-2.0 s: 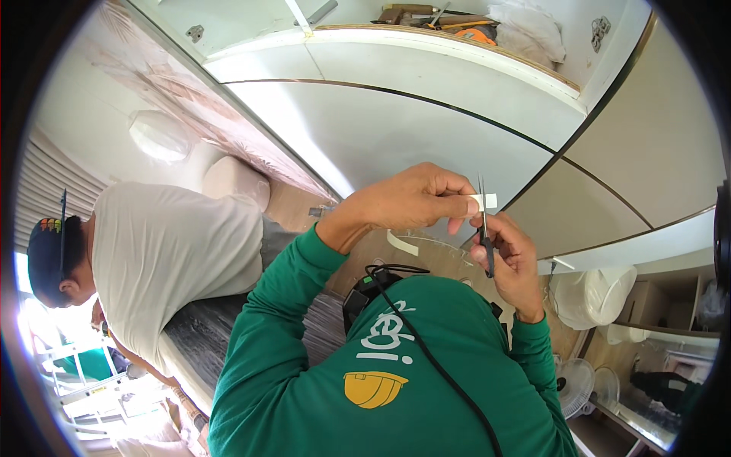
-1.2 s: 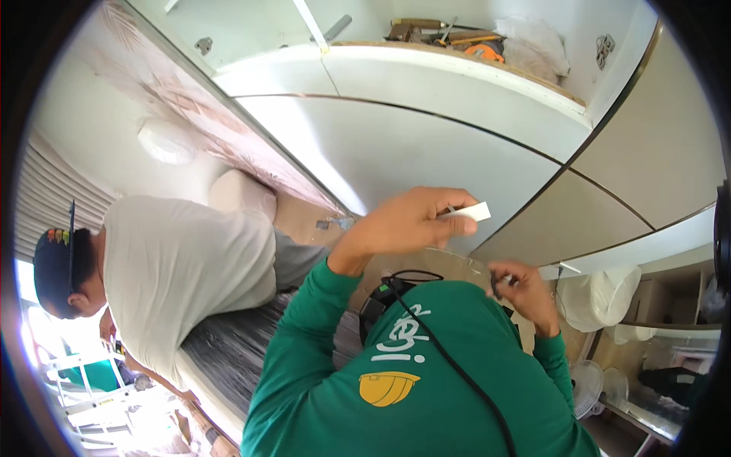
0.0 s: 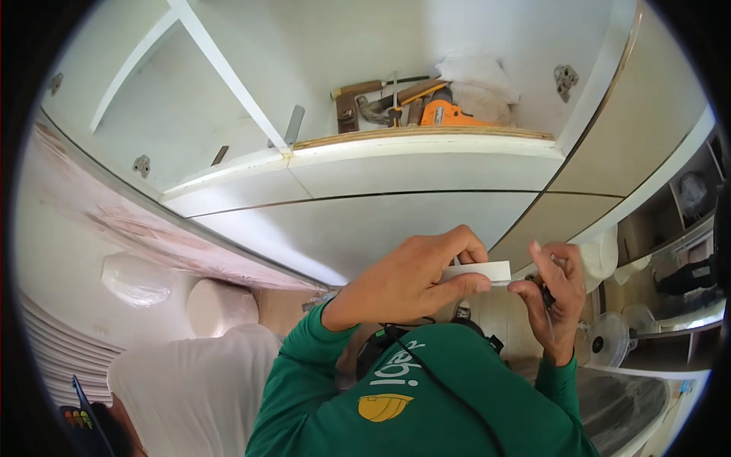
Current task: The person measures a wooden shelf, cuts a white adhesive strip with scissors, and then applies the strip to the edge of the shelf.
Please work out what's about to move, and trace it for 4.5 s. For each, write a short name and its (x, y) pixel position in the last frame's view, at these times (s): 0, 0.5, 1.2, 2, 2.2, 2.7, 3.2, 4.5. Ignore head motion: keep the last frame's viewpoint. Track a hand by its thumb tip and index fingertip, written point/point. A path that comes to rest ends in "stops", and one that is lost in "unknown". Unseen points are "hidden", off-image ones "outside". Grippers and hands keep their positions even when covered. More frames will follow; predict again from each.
black-handled scissors: (546, 295) (658, 274) (593, 240) (582, 223) (579, 224) (562, 215) (565, 206) (590, 212)
long white edge strip: (471, 273) (514, 192) (440, 157) (443, 147) (451, 147) (451, 151) (440, 144) (438, 130)
left hand: (485, 286)/(476, 259) (418, 233)/(422, 204) (317, 175)/(318, 151) (299, 182)/(311, 154) (302, 176)/(313, 152) (293, 180)/(308, 155) (306, 169)/(315, 149) (301, 167)/(301, 148)
right hand: (508, 286)/(515, 259) (641, 224)/(641, 204) (591, 187)/(586, 168) (578, 181)/(572, 154) (574, 184)/(571, 154) (560, 187)/(556, 153) (564, 182)/(558, 149) (589, 157)/(586, 135)

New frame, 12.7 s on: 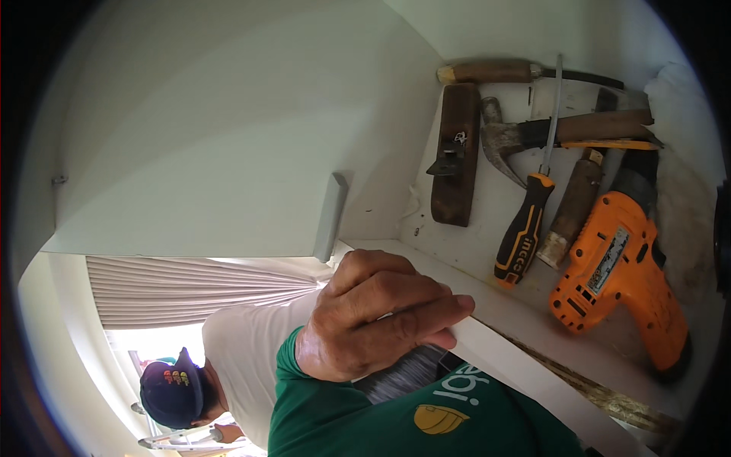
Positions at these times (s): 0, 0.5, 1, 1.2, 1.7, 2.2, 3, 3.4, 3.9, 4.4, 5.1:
black-handled scissors: hidden hidden hidden outside hidden (540, 404) (534, 414) (530, 409) outside (642, 445) hidden
long white edge strip: (548, 388) (545, 378) (565, 367) (618, 393) (603, 335) (616, 294) (625, 308) (618, 314) (617, 317) (625, 332) (616, 336)
left hand: (455, 344)/(464, 302) (436, 330)/(440, 289) (436, 318)/(451, 270) (544, 437)/(605, 355) unknown

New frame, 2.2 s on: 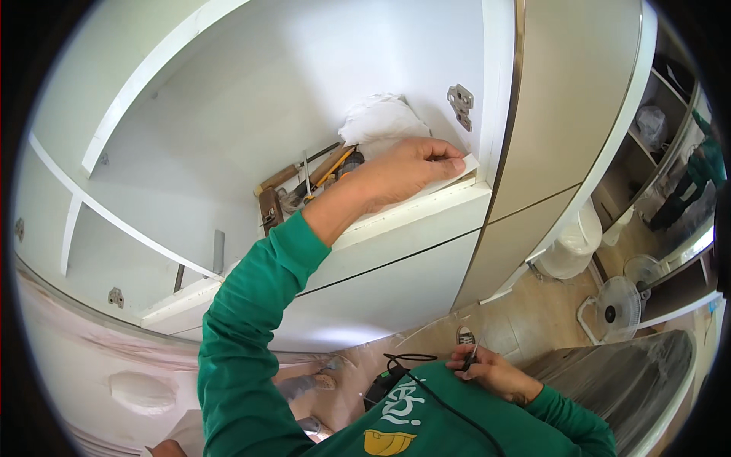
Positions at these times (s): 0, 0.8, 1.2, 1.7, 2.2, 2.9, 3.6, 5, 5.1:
black-handled scissors: (469, 359) (472, 364) (465, 367) (535, 289) (514, 226) (501, 200) (498, 204) (504, 196) (504, 195)
left hand: (462, 166)/(461, 170) (466, 163)/(466, 173) (463, 164)/(463, 171) (468, 169)/(468, 173) (473, 167)/(468, 180) (479, 169)/(475, 184) (476, 172)/(478, 180) (482, 171)/(469, 193) (482, 172)/(469, 193)
right hand: (469, 371)/(454, 347) (490, 376)/(472, 361) (488, 374)/(465, 364) (519, 323)/(513, 290) (509, 246)/(502, 224) (492, 219)/(486, 198) (490, 228)/(488, 202) (496, 223)/(493, 194) (496, 224)/(493, 196)

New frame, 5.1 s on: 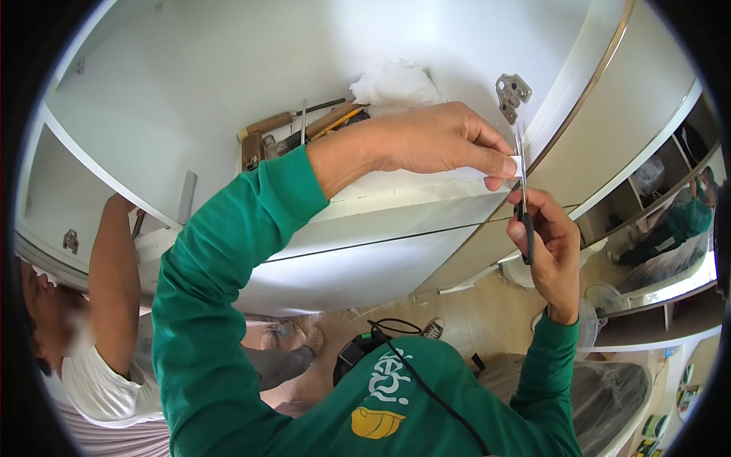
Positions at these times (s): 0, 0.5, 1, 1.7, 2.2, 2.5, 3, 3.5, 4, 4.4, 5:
black-handled scissors: (524, 201) (529, 201) (528, 213) (529, 228) (523, 211) (523, 210) (527, 214) (524, 213) (524, 210) (524, 211) (526, 216)
long white edge strip: (394, 181) (408, 183) (412, 181) (413, 178) (409, 179) (407, 180) (410, 181) (413, 183) (412, 181) (413, 181) (419, 182)
left hand: (518, 174)/(493, 190) (521, 181)/(500, 192) (521, 189)/(500, 196) (520, 184)/(502, 190) (518, 176)/(501, 187) (518, 180)/(499, 189) (520, 180)/(499, 189) (518, 183)/(503, 189) (518, 178)/(506, 185) stops
right hand: (510, 228)/(512, 199) (512, 229)/(514, 200) (511, 234)/(515, 208) (515, 254)/(512, 222) (508, 236)/(509, 208) (506, 234)/(508, 210) (515, 238)/(509, 216) (509, 236)/(509, 216) (509, 232)/(510, 213) (508, 233)/(511, 214) (507, 238)/(511, 214)

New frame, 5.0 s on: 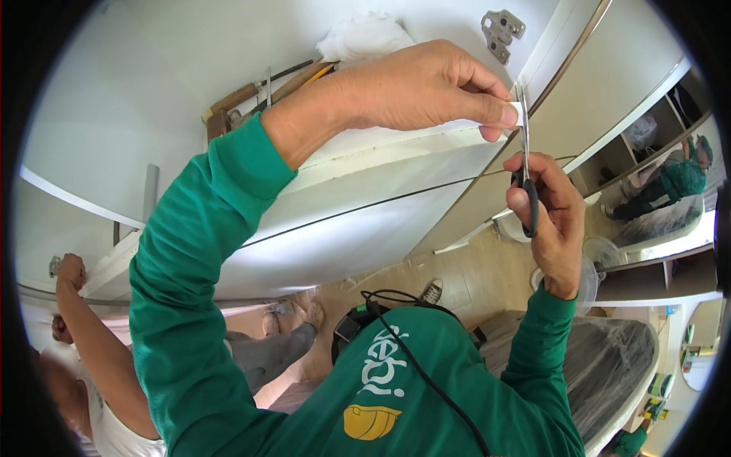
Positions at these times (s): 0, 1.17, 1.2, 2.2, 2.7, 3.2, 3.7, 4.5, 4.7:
black-handled scissors: (525, 167) (584, 181) (593, 182) (525, 162) (521, 164) (606, 209) (595, 167) (569, 203) (557, 210)
long white edge strip: (400, 135) (406, 139) (407, 138) (392, 141) (399, 137) (388, 128) (447, 118) (304, 157) (297, 161)
left hand: (517, 124)/(503, 131) (526, 139)/(505, 149) (527, 138)/(507, 147) (518, 135)/(496, 146) (523, 138)/(501, 146) (495, 108)/(491, 106) (464, 132)/(455, 107) (461, 132)/(460, 100) (480, 129)/(471, 97)
right hand: (507, 192)/(508, 165) (550, 185)/(555, 155) (567, 192)/(569, 159) (503, 188)/(506, 164) (496, 185)/(503, 163) (593, 217)/(595, 190) (584, 179)/(582, 156) (553, 223)/(556, 187) (544, 230)/(550, 194)

